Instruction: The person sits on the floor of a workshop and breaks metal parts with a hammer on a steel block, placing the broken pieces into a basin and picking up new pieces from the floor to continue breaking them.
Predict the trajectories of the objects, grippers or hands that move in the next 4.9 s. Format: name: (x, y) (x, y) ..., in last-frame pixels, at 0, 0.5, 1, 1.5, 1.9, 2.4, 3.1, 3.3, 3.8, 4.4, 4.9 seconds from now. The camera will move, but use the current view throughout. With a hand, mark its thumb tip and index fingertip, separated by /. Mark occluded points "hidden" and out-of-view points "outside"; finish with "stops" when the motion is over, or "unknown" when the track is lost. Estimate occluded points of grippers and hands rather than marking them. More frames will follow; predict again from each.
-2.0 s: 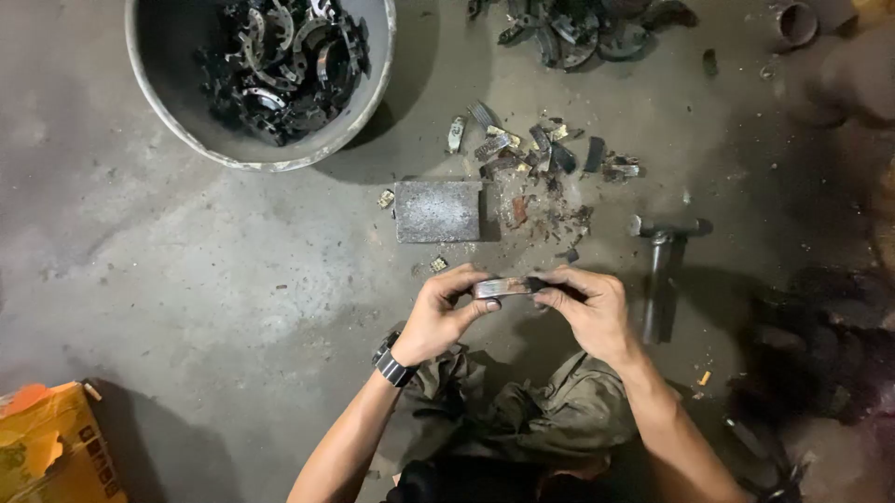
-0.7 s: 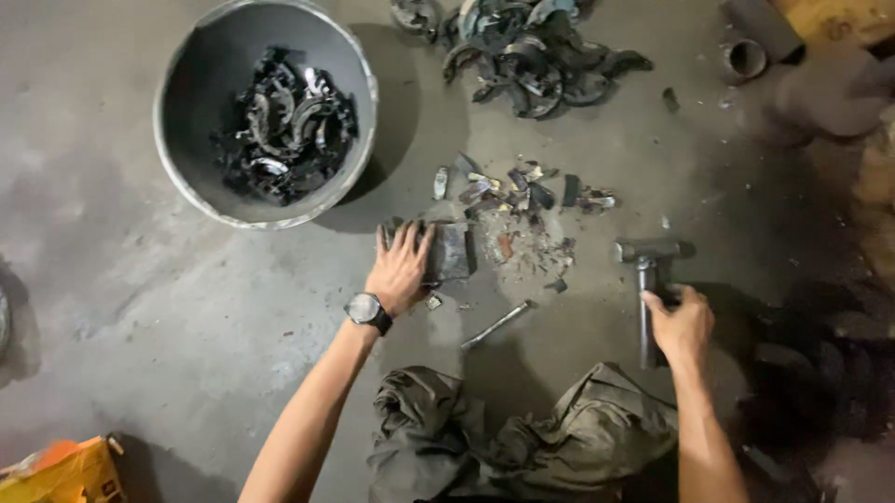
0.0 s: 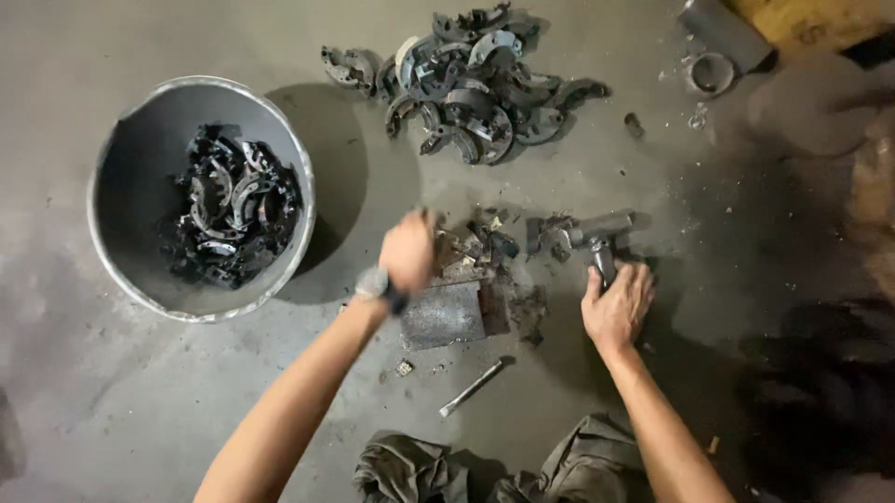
metal hammer: (603, 254) (599, 254) (607, 243) (610, 237) (611, 242) (606, 256) (610, 260) (615, 259) (568, 299) (444, 357) (473, 314)
curved metal brake shoe: (453, 136) (464, 150) (462, 243) (440, 286) (291, 221) (146, 137) (146, 137) (146, 137) hidden hidden hidden
curved metal brake shoe: (399, 110) (399, 110) (399, 110) (399, 110) (399, 110) (399, 110) (392, 149) (411, 217) (408, 307) (419, 332) (411, 332)
left hand: (437, 248)/(433, 220) (474, 160)/(471, 152) (457, 263)/(463, 241) (431, 306)/(429, 299) (255, 252)/(260, 248) (391, 235)/(389, 226) (402, 157)/(387, 146) (416, 236)/(401, 221) (424, 334)/(418, 312) (441, 338)/(429, 325) (433, 339)/(422, 327)
right hand: (592, 270)/(615, 270) (589, 266)/(613, 262) (594, 260)/(620, 260) (597, 260)/(621, 250) (596, 266)/(620, 258) (592, 273)/(621, 270) (597, 271)/(624, 267) (599, 272)/(627, 271) (556, 315)/(547, 332) (447, 363)/(452, 330) (466, 332)/(478, 322)

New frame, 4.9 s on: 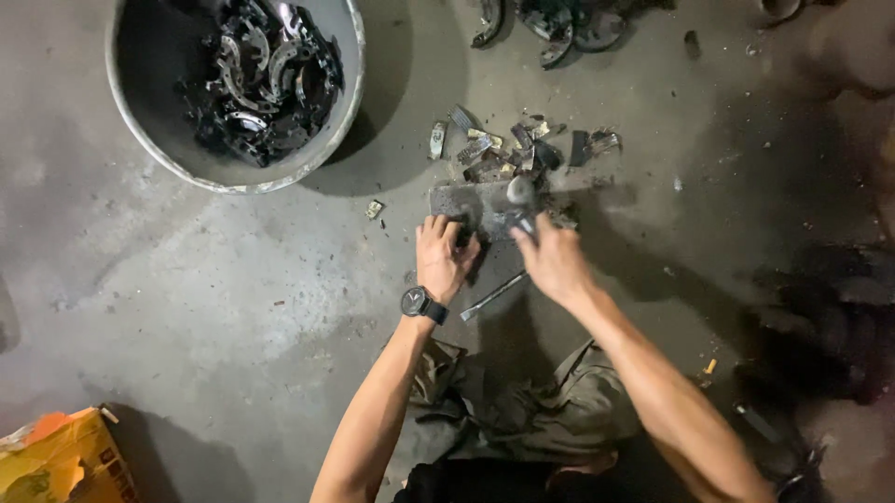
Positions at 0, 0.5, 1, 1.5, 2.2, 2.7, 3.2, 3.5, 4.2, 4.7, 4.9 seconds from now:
metal hammer: (524, 212) (508, 204) (534, 195) (538, 202) (585, 186) (543, 219) (534, 207) (513, 197) (521, 170) (541, 170) (554, 229)
curved metal brake shoe: (466, 221) (475, 221) (471, 207) (468, 202) (452, 209) (453, 238) (456, 204) (466, 206) stops
left hand: (477, 237)/(468, 224) (475, 239)/(470, 223) (473, 240)/(467, 223) (471, 233)/(464, 220) (440, 234)/(445, 232) (426, 251)/(445, 261) (444, 217)/(429, 199) (451, 224)/(445, 202) (453, 224)/(446, 208) stops
right hand: (515, 231)/(526, 223) (504, 225)/(524, 218) (517, 222)/(526, 221) (524, 228)/(527, 218) (571, 199)/(573, 219) (541, 229)/(544, 250) (533, 228)/(543, 237) (498, 211)/(511, 186) (512, 212)/(525, 219) (528, 211)/(533, 199) (529, 227)/(519, 209)

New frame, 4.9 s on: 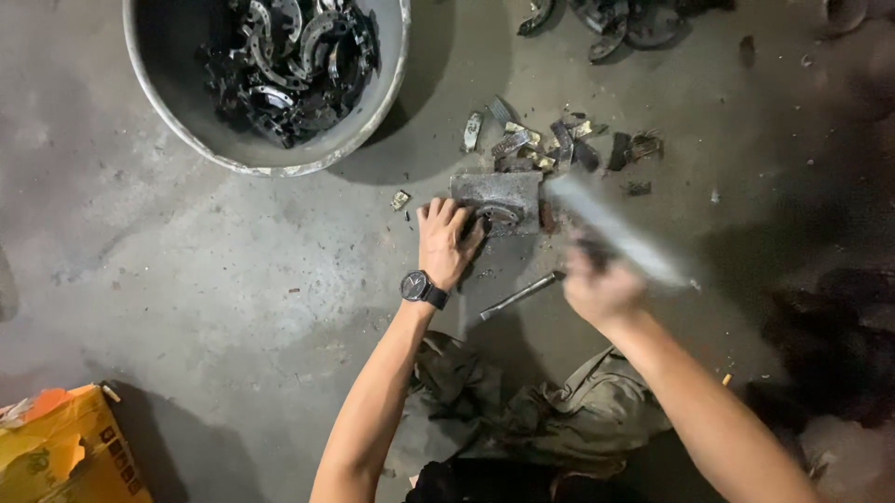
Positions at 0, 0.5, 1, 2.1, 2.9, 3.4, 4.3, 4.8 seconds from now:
metal hammer: (604, 245) (578, 232) (545, 223) (590, 241) (559, 233) (582, 213) (672, 222) (670, 226)
steel chisel: (520, 295) (520, 295) (520, 295) (520, 295) (520, 295) (533, 285) (585, 168) (582, 174)
curved metal brake shoe: (496, 211) (493, 207) (494, 207) (516, 227) (550, 208) stops
left hand: (481, 226)/(472, 209) (477, 222)/(468, 210) (476, 221)/(466, 212) (481, 225)/(488, 201) (481, 259)/(485, 180) (517, 306)/(523, 288) (573, 186)/(573, 176) (568, 188)/(570, 179)
right hand: (578, 239)/(567, 220) (560, 246)/(567, 235) (569, 237)/(566, 233) (586, 261)/(595, 259) (553, 248)/(559, 257) (577, 231)/(583, 240) (657, 245)/(649, 259) (660, 251)/(649, 259)

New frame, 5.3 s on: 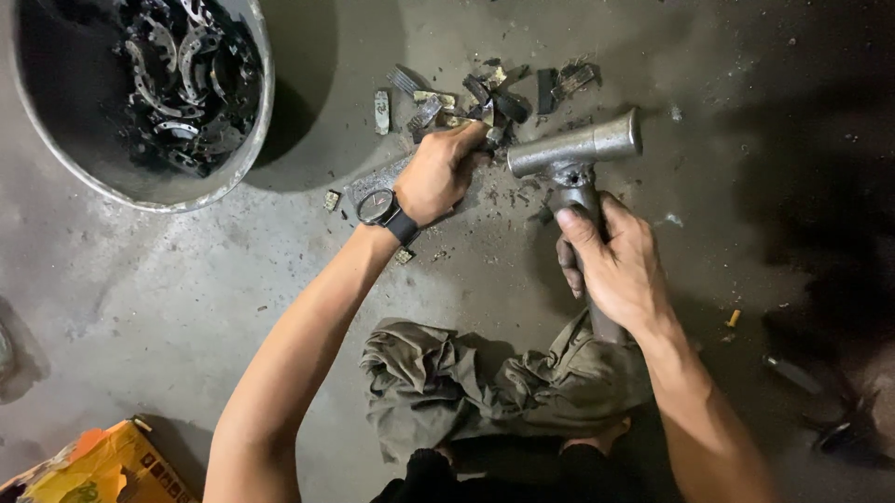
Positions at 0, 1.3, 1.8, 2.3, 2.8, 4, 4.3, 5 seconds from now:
metal hammer: (575, 182) (550, 173) (547, 167) (460, 175) (532, 170) (554, 172) (592, 152) (537, 139)
steel chisel: (487, 138) (486, 152) (467, 148) (337, 161) (358, 148) (456, 143) (467, 137) (457, 150)
left hand: (478, 157)/(479, 143) (468, 182)/(492, 151) (456, 163)/(465, 150) (350, 170)/(346, 164) (389, 152)/(394, 140) (464, 157)/(459, 147) (475, 158)/(476, 141) (451, 172)/(456, 151)
right hand: (565, 216)/(562, 224) (546, 205)/(560, 198) (541, 206)/(548, 203) (469, 201)/(477, 200) (520, 197)/(534, 199) (545, 208)/(547, 222) (571, 193)/(574, 197) (533, 182)/(551, 174)

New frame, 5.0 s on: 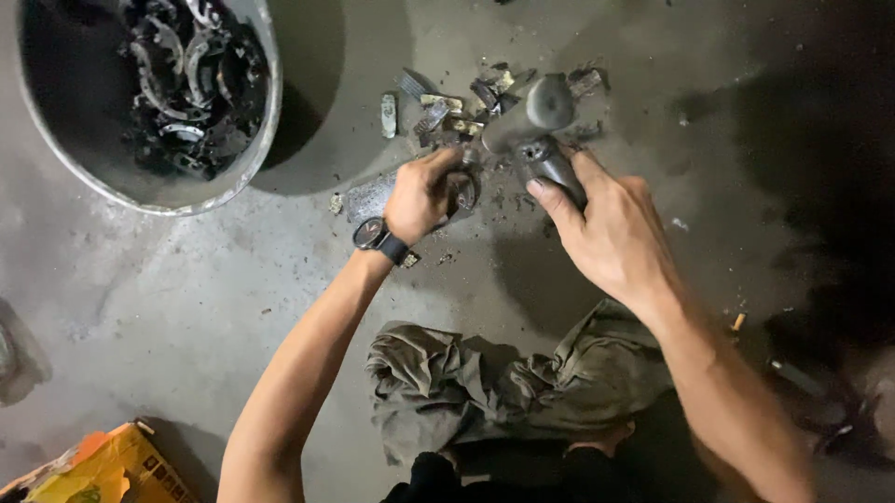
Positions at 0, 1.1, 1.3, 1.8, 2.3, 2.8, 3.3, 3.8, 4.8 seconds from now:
metal hammer: (545, 147) (562, 172) (557, 175) (555, 175) (538, 153) (541, 157) (557, 173) stops
steel chisel: (466, 156) (465, 148) (465, 148) (470, 153) (477, 153) (439, 165) (484, 158) (465, 143) (471, 156)
left hand: (458, 176)/(463, 156) (460, 159)/(465, 145) (463, 159)/(466, 145) (466, 163)/(471, 144) (458, 172)/(481, 141) (435, 178)/(441, 153) (468, 176)/(482, 153) (461, 159)/(464, 147) (458, 173)/(471, 145)
right hand: (540, 190)/(559, 181) (554, 204)/(558, 221) (551, 209)/(556, 225) (552, 214)/(556, 222) (542, 198)/(556, 190) (535, 191)/(550, 153) (547, 206)/(561, 214) (552, 208)/(561, 220) (552, 215)/(560, 219)

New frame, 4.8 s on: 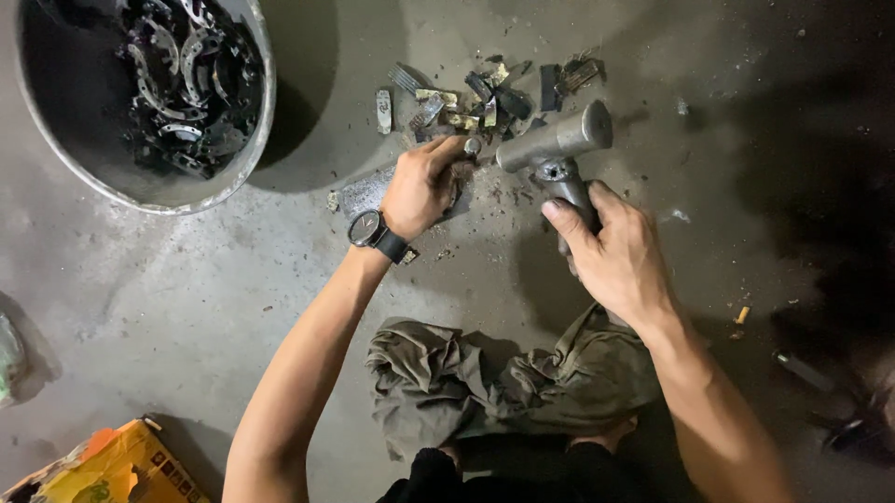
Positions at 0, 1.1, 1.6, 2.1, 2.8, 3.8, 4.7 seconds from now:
metal hammer: (558, 172) (577, 130) (576, 147) (625, 161) (629, 158) (616, 168) (625, 161)
steel chisel: (468, 151) (485, 136) (433, 161) (474, 251) hidden (479, 235) (421, 157)
curved metal brake shoe: (457, 191) (457, 191) (457, 191) (448, 176) (465, 217) (508, 196) (440, 197)
left hand: (455, 170)/(467, 141) (470, 160)/(486, 138) (447, 177)/(445, 159) (446, 211)/(439, 193) (474, 242)/(477, 215) (471, 262)/(459, 257) (423, 203)/(426, 159)
right hand: (552, 211)/(561, 215) (566, 167)/(578, 174) (568, 180)/(581, 199) (616, 196)/(644, 175) (617, 192)/(644, 176) (499, 202)/(506, 182) (608, 185)/(646, 146)

